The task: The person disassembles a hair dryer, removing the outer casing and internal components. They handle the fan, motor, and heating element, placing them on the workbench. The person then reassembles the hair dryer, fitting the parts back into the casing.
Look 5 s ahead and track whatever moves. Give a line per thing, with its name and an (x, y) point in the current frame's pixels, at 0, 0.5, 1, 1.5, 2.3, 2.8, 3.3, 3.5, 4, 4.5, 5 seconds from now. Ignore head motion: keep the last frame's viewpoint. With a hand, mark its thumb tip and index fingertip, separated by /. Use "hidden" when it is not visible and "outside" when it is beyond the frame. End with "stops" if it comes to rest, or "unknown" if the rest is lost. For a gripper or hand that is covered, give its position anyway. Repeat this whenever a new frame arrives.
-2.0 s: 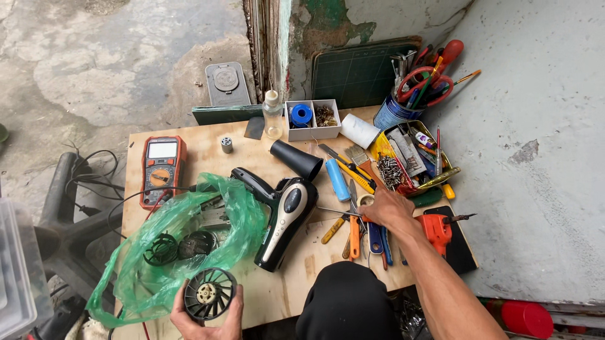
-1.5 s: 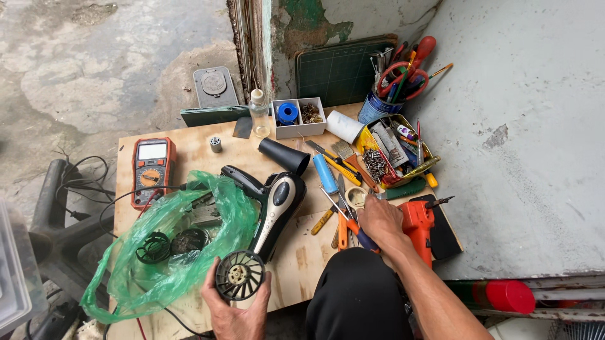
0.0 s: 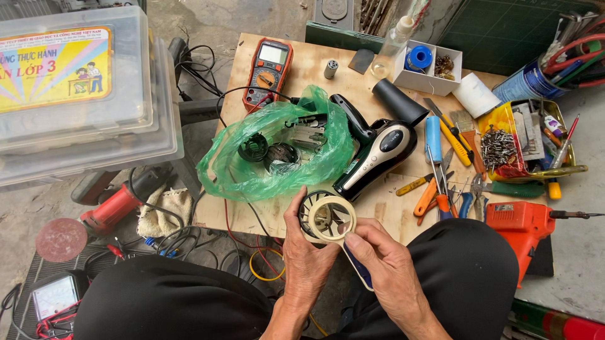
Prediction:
black fan and motor assembly: (317, 213) (316, 213) (318, 213) (320, 218) (330, 220) (332, 220) (300, 213) (301, 213) (327, 220) (321, 213) (318, 211)
magnifying glass with blue handle: (337, 227) (334, 229) (333, 228) (471, 174) (477, 182) stops
left hand: (344, 233)/(303, 190) (340, 232)/(303, 190) (339, 234)/(304, 191) (340, 234)/(299, 191) (355, 242)/(316, 209) (355, 242)/(320, 214) (291, 212)/(280, 206) (294, 210)/(282, 205) (345, 223)/(320, 209) (331, 229)/(319, 208) (330, 219)/(304, 202)
right hand: (350, 238)/(338, 241) (345, 240)/(332, 238) (344, 239)/(333, 241) (482, 191)/(464, 180) (479, 192)/(482, 189) (531, 188)/(543, 175) (389, 196)/(384, 190) (376, 197)/(369, 199) (330, 151)/(318, 144) (323, 141)/(323, 135) (315, 147)/(315, 130)

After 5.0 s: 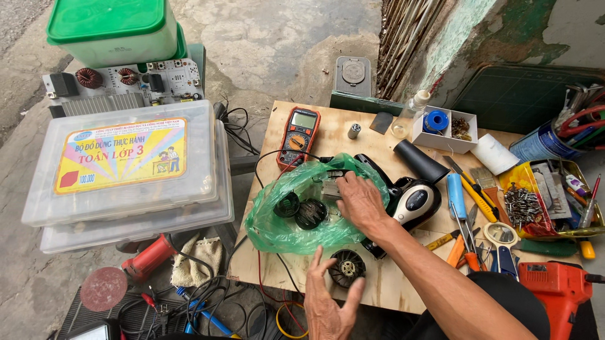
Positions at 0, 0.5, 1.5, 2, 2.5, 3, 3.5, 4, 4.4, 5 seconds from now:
green plastic bag: (310, 210) (310, 210) (310, 210) (310, 210) (305, 209) (303, 215) (301, 215) (314, 218) (318, 222) (315, 213)
mica heating element: (332, 188) (349, 171) (322, 199) stops
black round vented cap: (310, 214) (310, 214) (310, 214) (310, 214) (310, 214) (310, 214) (310, 214) (310, 214) (308, 230) (304, 228)
left hand: (361, 280)/(335, 261) (311, 252)/(316, 245) (312, 234)/(307, 219) (414, 245)/(396, 213) (360, 213)/(331, 186) (364, 241)/(339, 208) (256, 235)/(225, 223) (272, 243)/(257, 218) (306, 249)/(298, 217) (304, 241)/(293, 223)
right hand: (340, 202)/(340, 187) (348, 179)/(342, 170) (406, 166)/(409, 161) (439, 188)/(444, 190) (392, 213)/(434, 223) (404, 209)/(447, 203) (320, 179)/(345, 189) (368, 225)/(359, 228) (387, 249)/(382, 245) (388, 228)/(390, 226)

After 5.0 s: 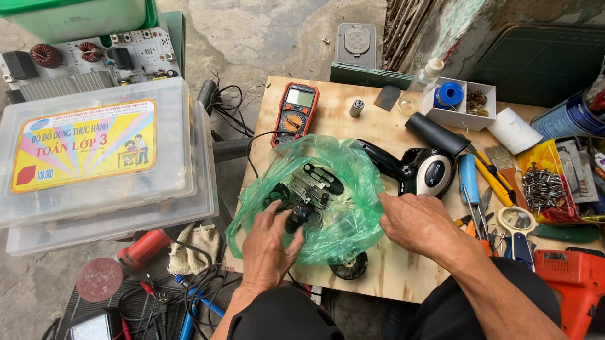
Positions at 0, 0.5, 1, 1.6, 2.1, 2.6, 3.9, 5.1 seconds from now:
mica heating element: (308, 191) (308, 191) (308, 191) (308, 191) (308, 191) (308, 191) (308, 191) (290, 224)
black round vented cap: (301, 215) (288, 218) (318, 219) (400, 264) (396, 271) stops
round metal grille: hidden hidden hidden (313, 217) (313, 217) (313, 217) (319, 226) (360, 230)
left hand: (300, 229)/(288, 210) (269, 218)/(268, 212) (276, 222)/(279, 206) (305, 247)/(318, 236) (315, 233)/(306, 219) (314, 235)/(306, 214) (303, 218)/(313, 238) (294, 231)/(293, 201)
right hand: (392, 216)/(394, 212) (353, 195)/(354, 167) (333, 216)/(326, 192) (415, 262)/(415, 251) (331, 245)/(315, 224) (345, 223)/(335, 205) (315, 220)/(311, 207) (363, 224)/(352, 210)

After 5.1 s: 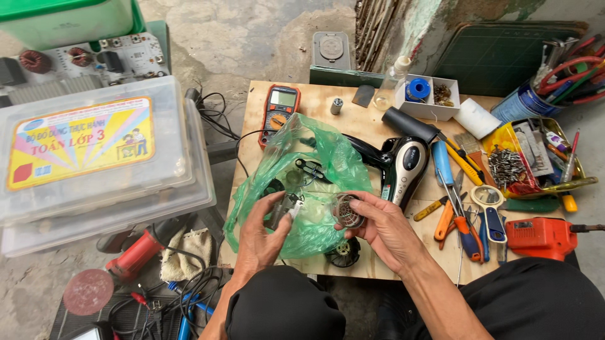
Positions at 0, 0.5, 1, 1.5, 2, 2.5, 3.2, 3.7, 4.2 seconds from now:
mica heating element: (284, 210) (260, 212) (265, 220) (270, 227) stops
round metal grille: (349, 212) (331, 199) (359, 193) (348, 200) (350, 202) (361, 211) (363, 211) (365, 207) (344, 210)
translucent disc with metal dome: hidden hidden (306, 206) hidden hidden hidden (314, 196) (304, 198) (293, 201)
left hand: (287, 218)/(284, 191) (265, 219)/(251, 198) (291, 234)/(294, 217) (324, 212)/(321, 204) (322, 211)/(318, 205) (321, 199)/(319, 197) (307, 190)/(302, 195) (293, 195)/(287, 198) (282, 209)/(280, 199)
right hand: (351, 204)/(339, 194) (329, 194)/(328, 186) (361, 180)/(354, 185) (341, 187)/(337, 189) (346, 188)/(343, 196) (359, 201)/(360, 208) (358, 200)/(358, 207) (359, 193)/(350, 191) (325, 186)/(329, 201)

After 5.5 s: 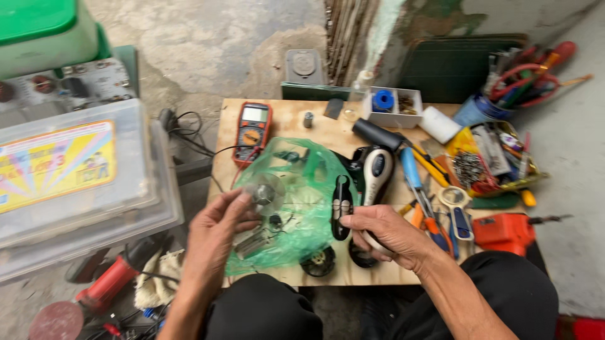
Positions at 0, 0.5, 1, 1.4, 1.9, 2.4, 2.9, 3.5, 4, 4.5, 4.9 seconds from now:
green plastic bag: (288, 203) (288, 203) (288, 203) (288, 203) (288, 203) (288, 203) (288, 203) (280, 207) (273, 201) (286, 198) (285, 198)
round metal grille: (376, 243) (409, 261) (409, 262) (403, 200) (391, 197) stops
black oval switch panel: (341, 207) (398, 230) (399, 235) stops
translucent disc with metal dome: (264, 194) (335, 236) (368, 264) (369, 254) (378, 234) (340, 217) (309, 207) (333, 198) (317, 167) (335, 162) (336, 167)
black spoked plastic ring: (248, 213) (248, 213) (248, 213) (248, 213) (248, 213) (255, 208) (242, 207) (265, 200) (270, 203) stops
left hand: (246, 198)/(250, 190) (319, 251)/(315, 236) (356, 268)/(356, 263) (358, 259)/(354, 257) (369, 243)/(365, 238) (270, 211)/(270, 202) (246, 208)/(234, 195) (268, 211)/(261, 191) (345, 204)/(346, 183) (221, 246)/(230, 246) (230, 249)/(217, 224)
right hand: (340, 220)/(346, 233) (398, 243)/(406, 255) (394, 232)/(402, 247) (398, 181)/(404, 195) (406, 196)/(398, 199) (334, 220)/(337, 203) (306, 199)/(306, 191) (333, 190)/(329, 188) (312, 161)/(310, 156) (337, 154)/(330, 152) (337, 160)/(330, 155)

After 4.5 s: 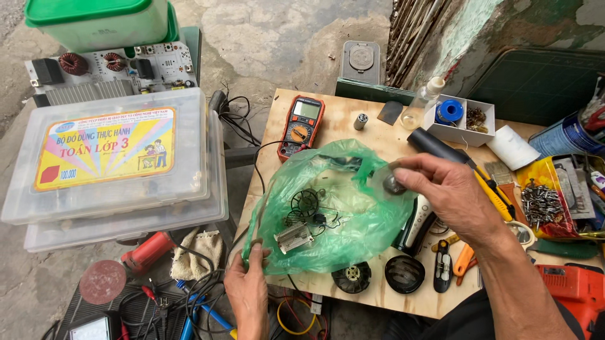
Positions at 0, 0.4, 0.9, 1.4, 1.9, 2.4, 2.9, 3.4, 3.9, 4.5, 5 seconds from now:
green plastic bag: (328, 208) (329, 211) (343, 208) (332, 211) (347, 207) (347, 201) (344, 201) (340, 201) (345, 200) (340, 187) (329, 201)
translucent disc with metal dome: (392, 183) (392, 189) (408, 178) (411, 187) (408, 196) (407, 197) (403, 198) (405, 197) (429, 171) (331, 206) (356, 193)
left hand: (256, 246)/(264, 246) (267, 258)/(257, 228) (309, 279)/(300, 243) (271, 250)/(270, 235) (325, 234)/(328, 227) (329, 229)/(326, 230) (331, 229)/(331, 237) (335, 231)/(329, 236) (334, 200)/(329, 194) (357, 235)/(345, 245) (316, 198)/(320, 190)
right hand: (397, 175)/(388, 170) (396, 182)/(386, 173) (413, 170)/(405, 161) (417, 178)/(407, 173) (411, 189)/(401, 185) (410, 190)/(399, 185) (406, 190)/(395, 186) (408, 190)/(397, 186) (439, 169)/(428, 157) (339, 198)/(332, 198) (368, 183)/(354, 177)

